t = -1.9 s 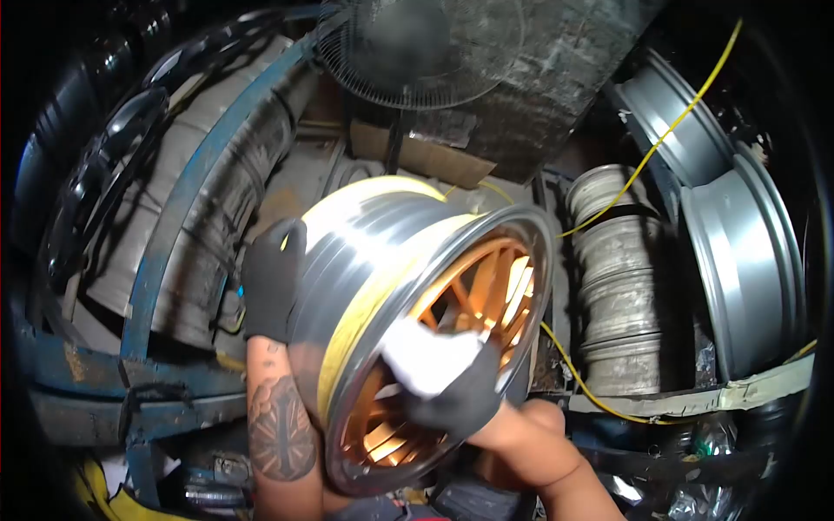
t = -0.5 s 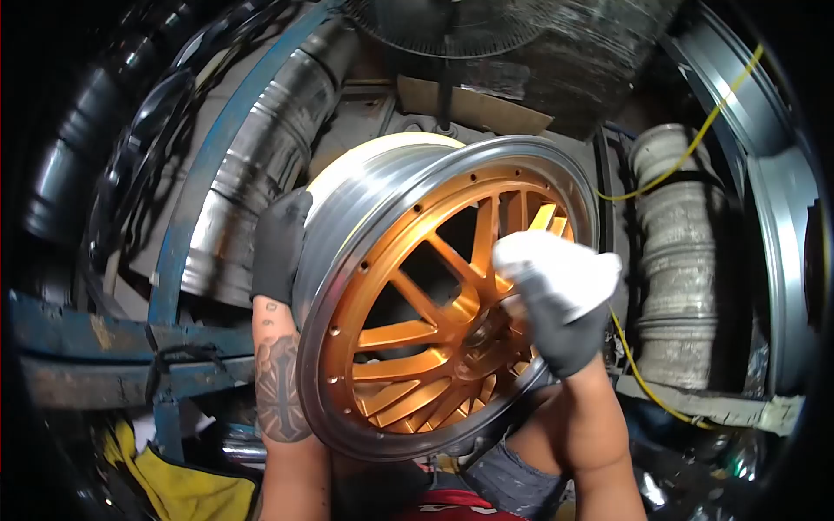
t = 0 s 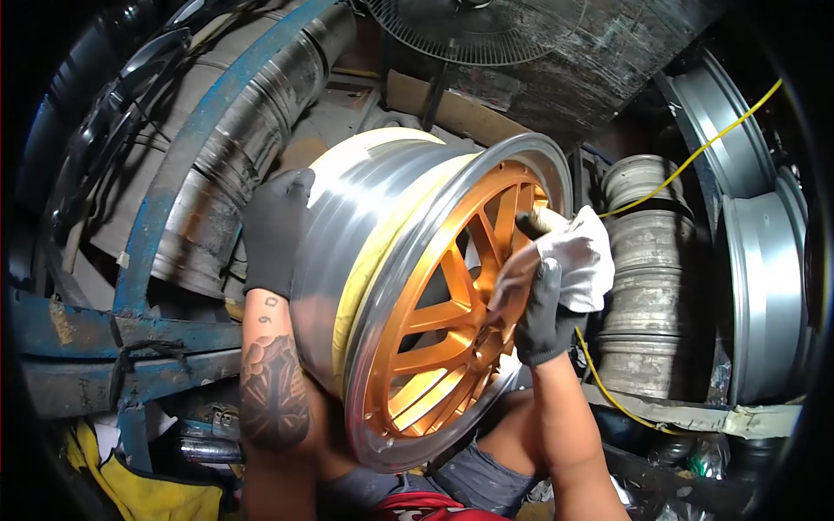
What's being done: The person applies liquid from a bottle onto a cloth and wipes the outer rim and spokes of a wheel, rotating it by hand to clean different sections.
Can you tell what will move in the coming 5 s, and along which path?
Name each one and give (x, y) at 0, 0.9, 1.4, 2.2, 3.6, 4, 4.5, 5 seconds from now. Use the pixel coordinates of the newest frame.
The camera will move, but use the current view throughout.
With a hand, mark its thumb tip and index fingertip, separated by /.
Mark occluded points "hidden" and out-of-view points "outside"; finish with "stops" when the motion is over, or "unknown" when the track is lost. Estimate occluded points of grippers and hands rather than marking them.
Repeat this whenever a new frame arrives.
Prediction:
copper-spoked alloy wheel: (424, 297) (435, 301) (414, 288) (425, 304) (453, 304) stops
white cloth: (571, 260) (540, 287) (595, 289) (628, 294) (475, 486) outside outside (304, 503)
left hand: (308, 176)/(303, 179) (330, 168)/(323, 171) (304, 178)/(300, 190) (330, 221)/(299, 219) (217, 468)/(217, 462) (228, 466)/(232, 460) outside/(290, 517) unknown
right hand: (542, 257)/(525, 244) (488, 274)/(485, 244) (571, 293)/(572, 265) (578, 330)/(571, 286) (504, 472)/(489, 449) outside outside/(300, 510) (294, 501)/(298, 491)

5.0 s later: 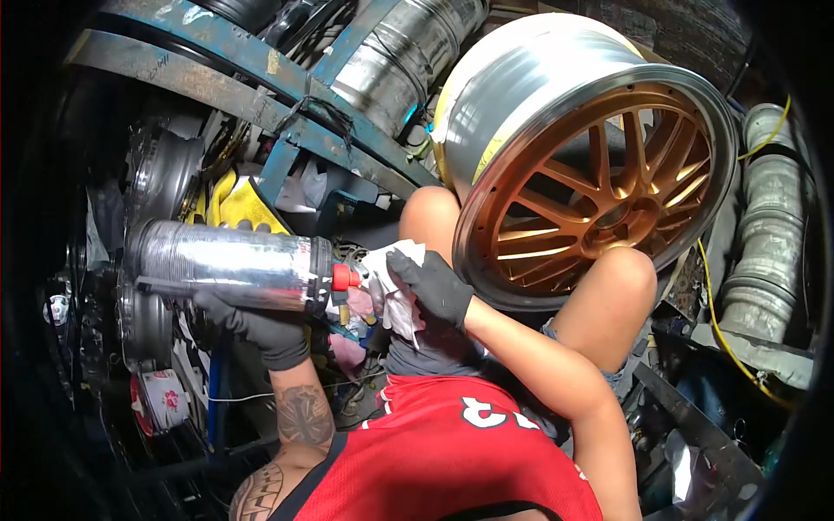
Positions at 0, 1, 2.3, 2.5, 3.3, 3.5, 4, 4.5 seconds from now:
white cloth: (394, 280) (394, 289) (400, 281) (397, 285) (366, 291) (378, 276) (354, 280) (377, 274)
silver bottle with red nozzle: (237, 267) (268, 239) (254, 221) (252, 222) (292, 317) (326, 333) (334, 300) hidden
left hand: (198, 296)/(229, 230) (200, 239)/(261, 183) (200, 242)/(241, 190) (202, 247)/(241, 191) (274, 348)/(333, 308) (303, 334)/(343, 320) (358, 308)/(363, 303) (377, 296)/(366, 256)
right hand: (387, 258)/(394, 276) (369, 316)/(372, 311) (406, 261)/(378, 270) (406, 264)/(381, 273) (375, 281)/(357, 273) (393, 250)/(372, 254) (362, 288)/(359, 288) (388, 265)/(369, 284)

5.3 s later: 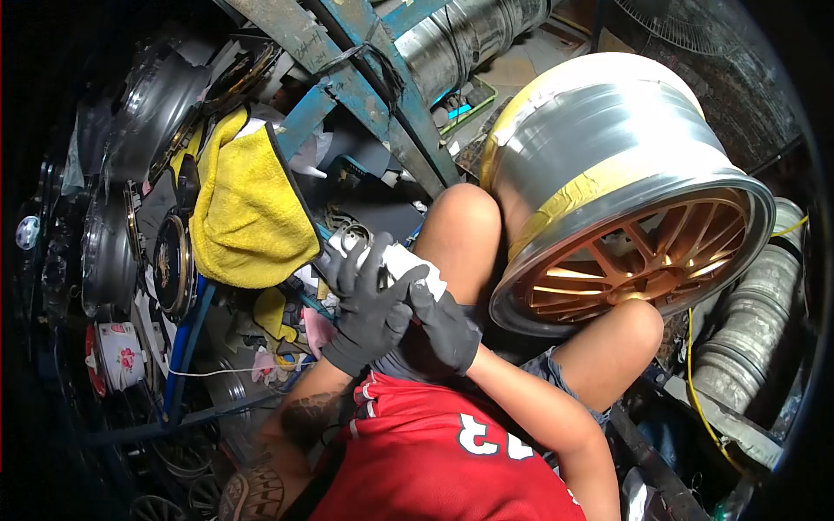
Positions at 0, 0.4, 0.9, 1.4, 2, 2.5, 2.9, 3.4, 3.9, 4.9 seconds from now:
copper-spoked alloy wheel: (623, 198) (623, 198) (623, 198) (623, 198) (592, 197) (589, 188) (578, 191) (598, 193) (583, 193) (601, 192)
white cloth: (401, 267) (413, 279) (428, 284) (735, 269) (764, 251) (715, 209) (713, 195) (734, 204) (711, 174) (703, 115)
left hand: (406, 301)/(413, 262) (384, 271)/(390, 243) (425, 294)/(421, 273) (644, 60)/(637, 45) (562, 43)/(563, 44) (541, 42)/(540, 51) (541, 42)/(539, 53) (550, 47)/(546, 60) (544, 35)/(538, 53) (551, 34)/(536, 49)
right hand: (415, 280)/(394, 289) (425, 279)/(394, 284) (416, 332)/(405, 308) (743, 260)/(734, 245) (781, 240)/(763, 214) (718, 202)/(704, 184) (712, 199)/(708, 187) (734, 203)/(731, 179) (707, 178)/(700, 167) (690, 122)/(679, 101)

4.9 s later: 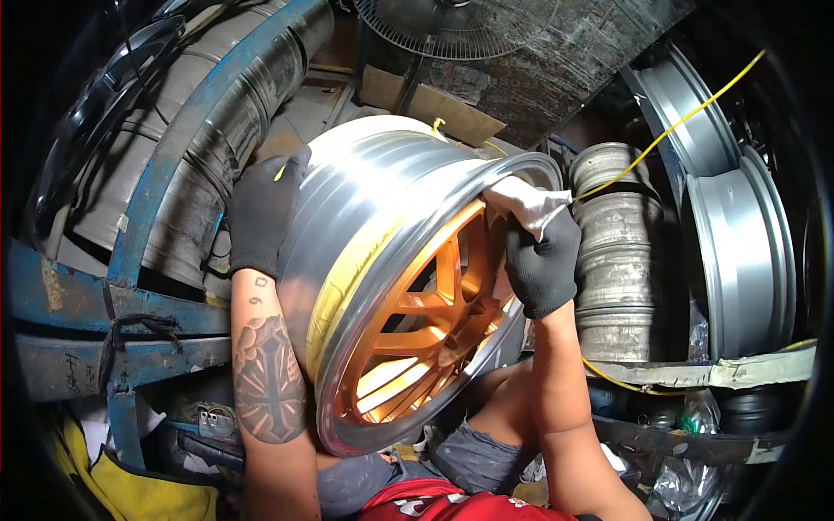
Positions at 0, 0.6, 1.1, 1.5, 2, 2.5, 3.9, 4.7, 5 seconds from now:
white cloth: (528, 206) (505, 226) (462, 255) (524, 220) (493, 258) (494, 249) (466, 238) (541, 206) (554, 216)
left hand: (305, 151)/(293, 171) (310, 155)/(300, 177) (324, 151)/(321, 179) (325, 157)/(321, 177) (319, 154)/(320, 180) (315, 156)/(312, 179) (312, 150)/(299, 167) (329, 146)/(320, 172) (339, 150)/(333, 171)
right hand: (510, 220)/(494, 201) (479, 268)/(499, 260) (466, 278)/(482, 283) (491, 285)/(504, 279) (499, 280)/(512, 273) (502, 276)/(507, 279) (472, 274)/(486, 254) (510, 246)/(522, 245) (538, 237)/(538, 244)

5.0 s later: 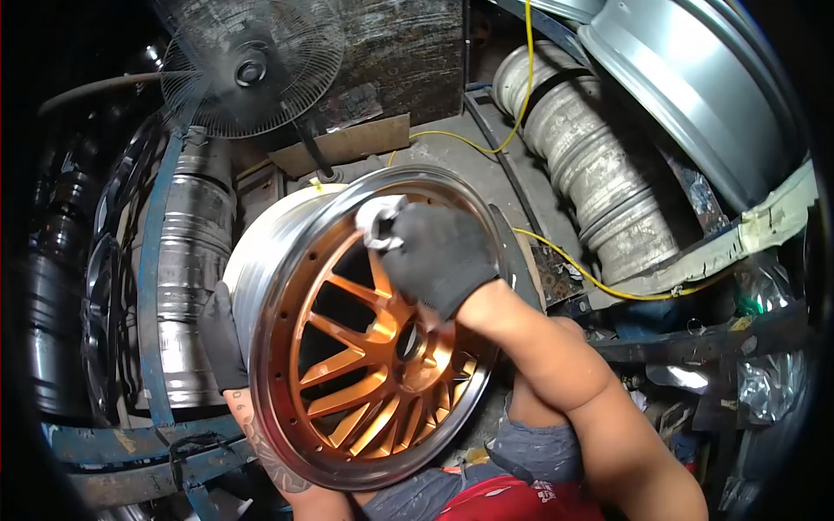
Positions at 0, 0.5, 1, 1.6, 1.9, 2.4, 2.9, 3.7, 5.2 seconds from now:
white cloth: (379, 220) (418, 272) (413, 226) (375, 268) (320, 353) (419, 243) (403, 209) (342, 264) (333, 326)
right hand: (367, 255)/(385, 254) (402, 253)/(386, 242) (404, 220)/(391, 198) (347, 293)/(331, 274) (328, 411)/(293, 375) (398, 238)/(390, 231) (399, 240)/(393, 213) (336, 314)/(337, 291) (329, 346)/(317, 322)

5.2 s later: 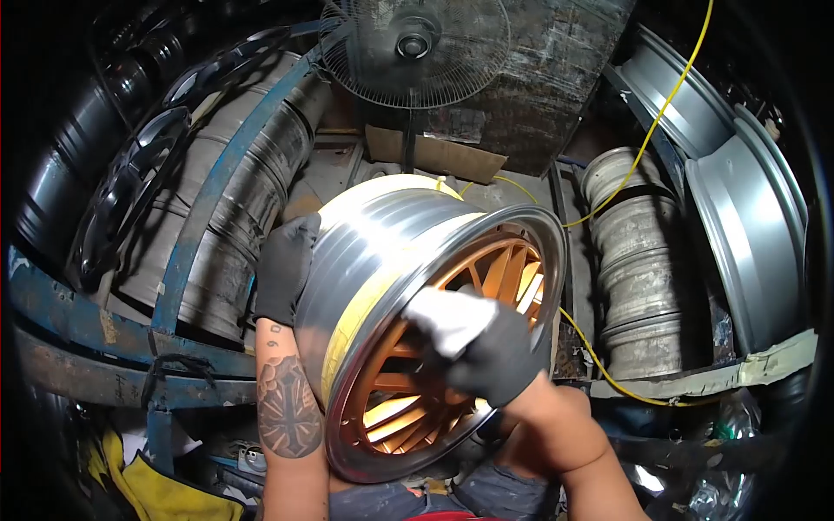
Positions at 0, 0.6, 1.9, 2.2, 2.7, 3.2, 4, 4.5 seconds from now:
white cloth: (450, 319) (433, 333) (489, 270) (497, 262) (531, 242) (535, 238) (521, 248) (459, 294)
right hand: (434, 336)/(437, 309) (428, 351)/(426, 321) (458, 313)/(473, 286) (482, 284)/(490, 263) (505, 271)/(511, 265) (496, 273)/(498, 268) (470, 289)/(479, 292) (432, 333)/(443, 310)

